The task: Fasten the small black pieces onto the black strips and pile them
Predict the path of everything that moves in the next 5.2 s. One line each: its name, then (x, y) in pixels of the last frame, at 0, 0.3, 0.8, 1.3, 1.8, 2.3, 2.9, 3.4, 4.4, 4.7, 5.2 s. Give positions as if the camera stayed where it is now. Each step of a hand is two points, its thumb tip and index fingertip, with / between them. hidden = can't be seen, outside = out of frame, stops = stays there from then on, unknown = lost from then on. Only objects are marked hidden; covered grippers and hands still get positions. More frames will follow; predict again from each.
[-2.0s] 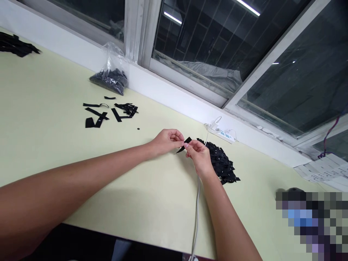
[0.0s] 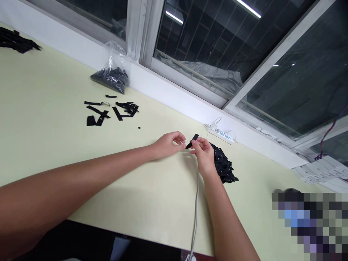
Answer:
black fabric strip: (126, 116) (126, 116) (126, 116) (126, 116) (126, 116) (126, 116) (126, 116) (126, 116) (142, 121) (147, 123) (182, 144)
left hand: (187, 147)/(185, 143) (188, 161)/(188, 138) (186, 138)/(169, 138) (183, 147)/(177, 147) (173, 146)/(171, 149) (174, 148)/(172, 150) (182, 142)/(181, 138) (179, 144)/(174, 144) (128, 115)/(128, 120) (146, 122)/(147, 124) (180, 142)/(179, 145)
right hand: (192, 141)/(196, 140) (193, 141)/(195, 143) (192, 141)/(195, 144) (190, 142)/(193, 145) (190, 142)/(193, 145) (192, 141)/(195, 143) (218, 150)/(219, 153) (220, 145)/(226, 157) (198, 145)/(206, 156) (189, 144)/(195, 153) (183, 144)/(182, 144)

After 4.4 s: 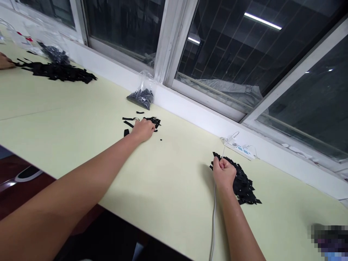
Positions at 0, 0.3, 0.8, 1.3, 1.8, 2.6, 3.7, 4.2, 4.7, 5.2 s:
black fabric strip: (166, 133) (170, 135) (201, 157) (195, 157) (198, 158) (196, 163) (196, 164) (196, 161) (199, 160) (201, 161)
left hand: (154, 128)/(153, 131) (169, 134)/(169, 136) (199, 155)/(198, 157) (197, 158)/(198, 159) (199, 158)/(197, 159) (198, 164)/(195, 161) (199, 165)/(194, 163) (196, 157)/(192, 156) (196, 154)/(195, 152) (198, 157)/(195, 157)
right hand: (216, 158)/(224, 171) (207, 157)/(213, 167) (201, 157)/(200, 156) (198, 161)/(199, 165) (198, 159)/(198, 158) (196, 161)/(197, 161) (194, 161)/(195, 163) (197, 161)/(200, 163) (200, 159)/(202, 159) (203, 161)/(202, 157)

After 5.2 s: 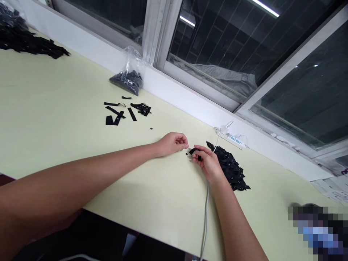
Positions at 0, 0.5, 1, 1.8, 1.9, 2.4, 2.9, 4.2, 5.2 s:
right hand: (196, 151)/(195, 147) (195, 148)/(196, 145) (192, 150)/(192, 146) (188, 151)/(189, 148) (188, 151)/(189, 148) (189, 151)/(190, 149) (189, 151)/(189, 150) (193, 150)/(193, 149) (194, 149)/(193, 148)

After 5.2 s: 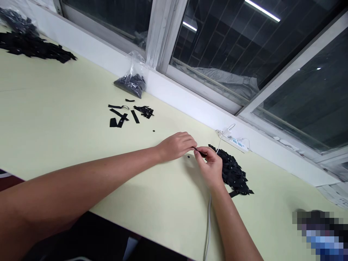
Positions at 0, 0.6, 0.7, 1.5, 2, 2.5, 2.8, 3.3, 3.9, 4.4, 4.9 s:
left hand: (195, 148)/(194, 150) (194, 147)/(194, 151) (194, 147)/(193, 150) (193, 147)/(192, 150) (192, 148)/(193, 151) (193, 152)/(193, 156) (193, 153)/(193, 156) (191, 153)/(192, 155) (190, 153)/(191, 154) (190, 152)/(192, 154) (191, 149)/(193, 151)
right hand: (197, 152)/(195, 151) (203, 150)/(201, 149) (197, 154)/(196, 153) (191, 157)/(191, 160) (197, 155)/(199, 152) (202, 148)/(206, 148) (196, 151)/(200, 150) (196, 152)/(199, 151) (192, 155)/(198, 152) (192, 154)/(197, 151) (196, 153)/(198, 151)

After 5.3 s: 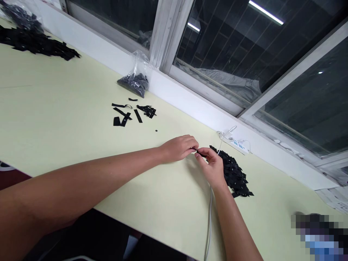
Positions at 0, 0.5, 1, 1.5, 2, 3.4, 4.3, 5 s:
black fabric strip: (120, 112) (120, 112) (120, 112) (120, 112) (120, 112) (120, 112) (130, 115) (196, 151)
left hand: (194, 150)/(196, 153) (194, 153)/(195, 154) (194, 152)/(192, 152) (193, 146)/(190, 144) (187, 145)/(187, 146) (145, 113)/(145, 114) (128, 114)/(125, 116) (193, 151)/(192, 153)
right hand: (197, 155)/(198, 152) (197, 154)/(196, 153) (200, 153)/(201, 152) (240, 165)/(246, 163) (239, 159)/(238, 159) (206, 157)/(206, 158) (202, 158)/(202, 159) (195, 153)/(193, 151)

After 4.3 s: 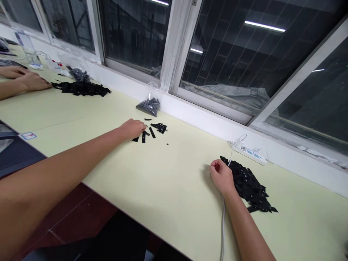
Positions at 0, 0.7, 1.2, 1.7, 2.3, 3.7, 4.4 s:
black fabric strip: (147, 133) (202, 159) (198, 158) (197, 158) (201, 157) (201, 158) (202, 160)
left hand: (145, 131)/(143, 133) (201, 160)/(201, 163) (203, 164)/(206, 163) (204, 164)/(204, 164) (204, 162)/(205, 164) (205, 163)/(207, 164) (205, 164)/(209, 164)
right hand: (212, 167)/(212, 168) (204, 162)/(203, 161) (205, 160)/(204, 165) (205, 161)/(205, 164) stops

